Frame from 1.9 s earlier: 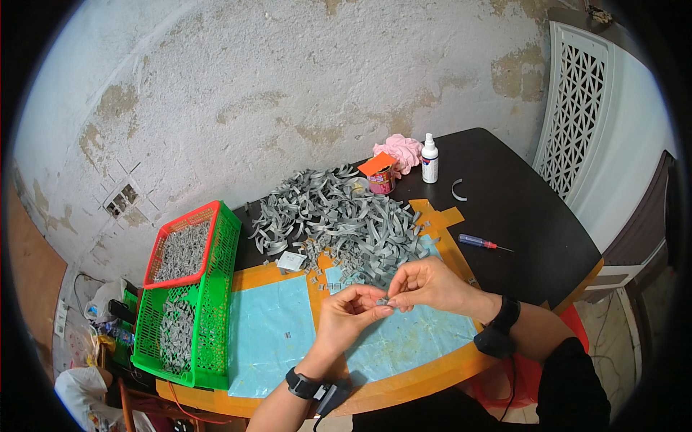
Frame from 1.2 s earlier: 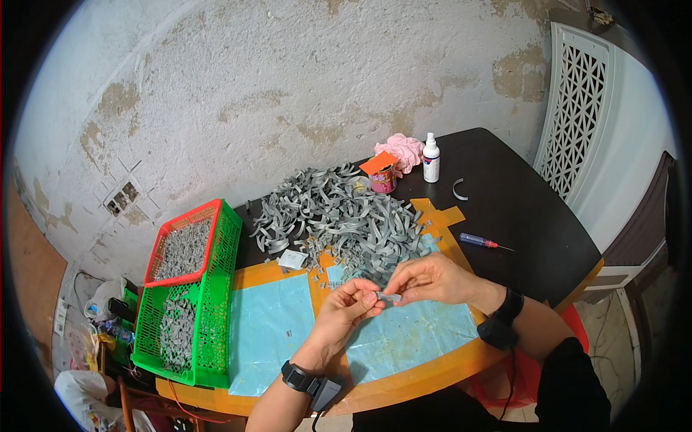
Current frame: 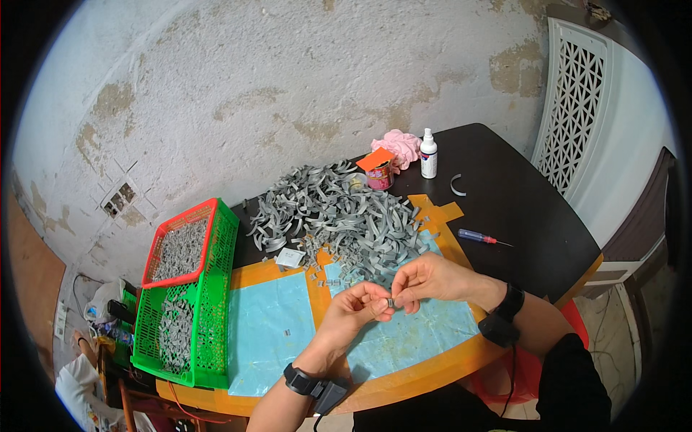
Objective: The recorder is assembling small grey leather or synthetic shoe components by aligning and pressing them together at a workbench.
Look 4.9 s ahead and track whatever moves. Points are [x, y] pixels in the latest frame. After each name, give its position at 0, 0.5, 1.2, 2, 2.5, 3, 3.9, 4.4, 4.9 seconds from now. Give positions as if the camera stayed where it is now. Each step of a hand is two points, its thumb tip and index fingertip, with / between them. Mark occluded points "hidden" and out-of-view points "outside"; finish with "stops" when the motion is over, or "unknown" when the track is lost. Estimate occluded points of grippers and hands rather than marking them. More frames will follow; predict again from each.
short grey leather strip: [393, 302] [389, 296] [377, 290] [386, 295] [388, 295] [383, 301] stops
left hand: [386, 300]/[389, 296] [385, 297]/[386, 295] [367, 284]/[365, 280] [391, 302]/[384, 286] [389, 304]/[383, 293] [386, 308]/[384, 295] [386, 306]/[377, 285] stops
right hand: [399, 301]/[398, 300] [395, 299]/[386, 292] [397, 292]/[394, 292] [394, 295]/[390, 290] [401, 295]/[398, 292] [400, 298]/[399, 300] [393, 296]/[397, 289] stops

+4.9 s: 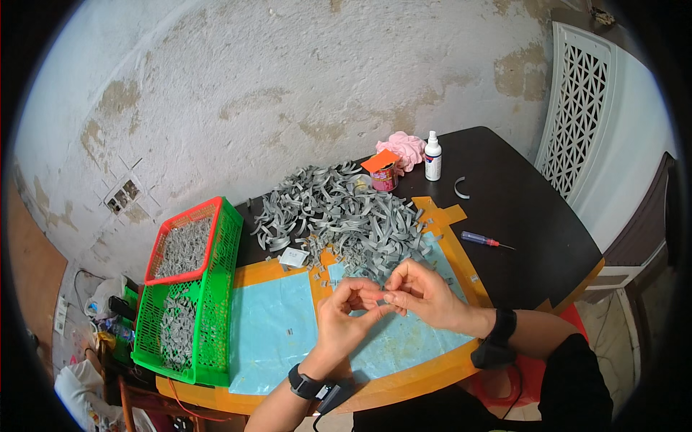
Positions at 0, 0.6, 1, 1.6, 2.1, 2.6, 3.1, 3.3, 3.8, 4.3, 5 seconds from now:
left hand: [393, 306]/[376, 287] [391, 306]/[383, 279] [391, 305]/[383, 278] [383, 301]/[379, 286] [385, 302]/[384, 290] [391, 309]/[390, 295] [392, 309]/[389, 296] [393, 311]/[389, 298] [395, 312]/[391, 300] [386, 307]/[387, 298] [386, 305]/[383, 284]
right hand: [390, 298]/[397, 289] [391, 297]/[394, 288] [395, 293]/[394, 279] [395, 293]/[396, 278] [397, 292]/[399, 273] [398, 301]/[398, 281] [398, 300]/[398, 281] [398, 301]/[398, 282] [397, 303]/[400, 284] [396, 304]/[400, 283] [396, 305]/[396, 288]

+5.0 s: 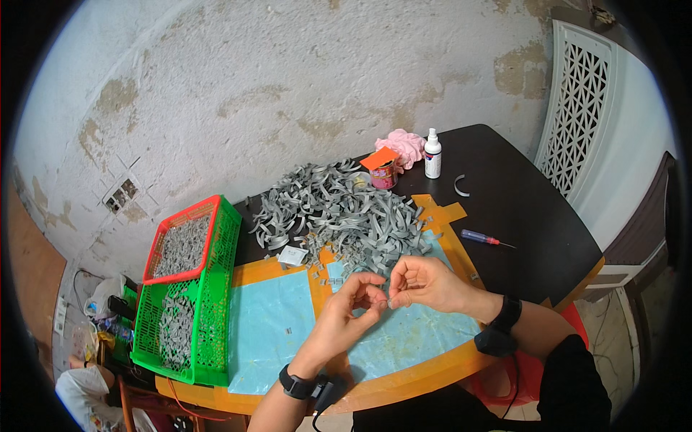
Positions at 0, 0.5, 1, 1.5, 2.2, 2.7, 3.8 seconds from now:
short grey leather strip: [387, 302] [385, 295] [387, 285] [389, 293] [388, 293] [387, 290] [391, 302]
small metal buckle: hidden hidden [391, 285] hidden hidden [387, 290] [391, 302]
left hand: [385, 304]/[383, 283] [382, 295]/[370, 280] [379, 293]/[372, 290] [386, 298]/[387, 294] [381, 298]/[378, 297] [387, 297]/[381, 288] [388, 307]/[385, 305]
right hand: [396, 303]/[396, 287] [395, 300]/[391, 291] [398, 292]/[398, 282] [399, 298]/[396, 287] [400, 295]/[400, 287] [400, 292]/[399, 284] [402, 308]/[400, 300]

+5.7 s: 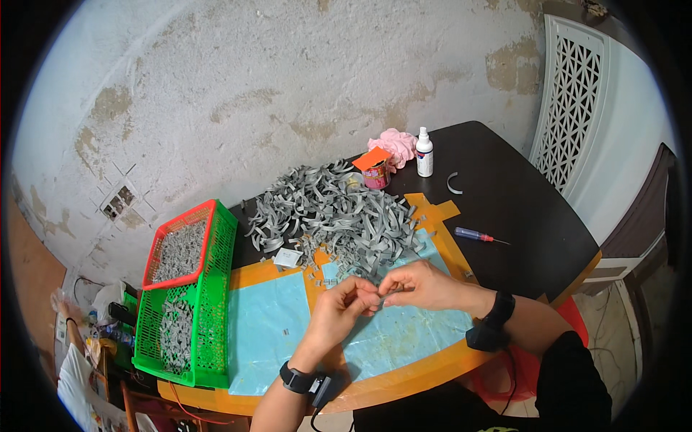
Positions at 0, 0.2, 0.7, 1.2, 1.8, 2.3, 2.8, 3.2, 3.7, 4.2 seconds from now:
small metal buckle: hidden hidden [374, 291] [378, 296] [384, 300] stops

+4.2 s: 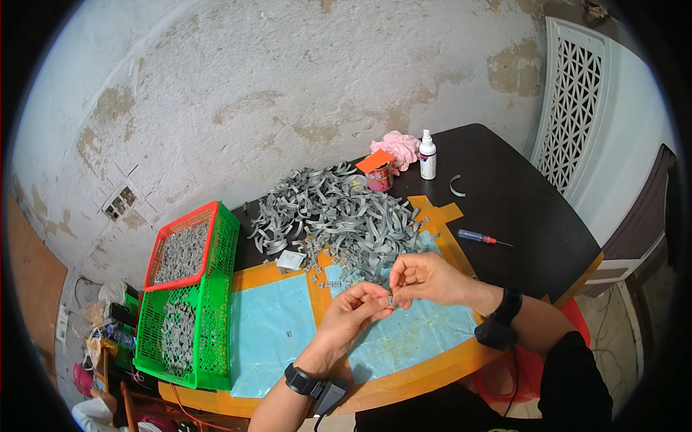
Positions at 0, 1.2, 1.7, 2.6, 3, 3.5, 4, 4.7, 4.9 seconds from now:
left hand: [384, 299]/[386, 294] [379, 297]/[380, 287] [389, 307]/[386, 297] stops

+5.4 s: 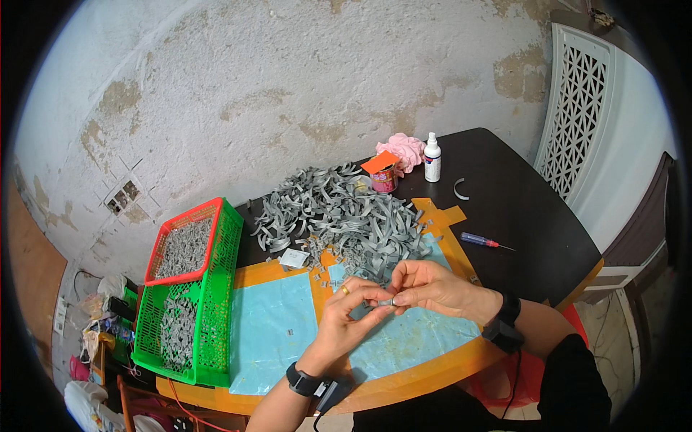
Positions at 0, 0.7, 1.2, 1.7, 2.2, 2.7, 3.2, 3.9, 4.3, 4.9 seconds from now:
right hand: [402, 297]/[397, 287] [399, 297]/[397, 287] [397, 298]/[406, 289] [400, 301]/[405, 287] [400, 297]/[409, 281] [398, 307]/[406, 290] [398, 303]/[397, 294] [397, 301]/[399, 290] [397, 301]/[397, 294] [393, 306]/[396, 302]

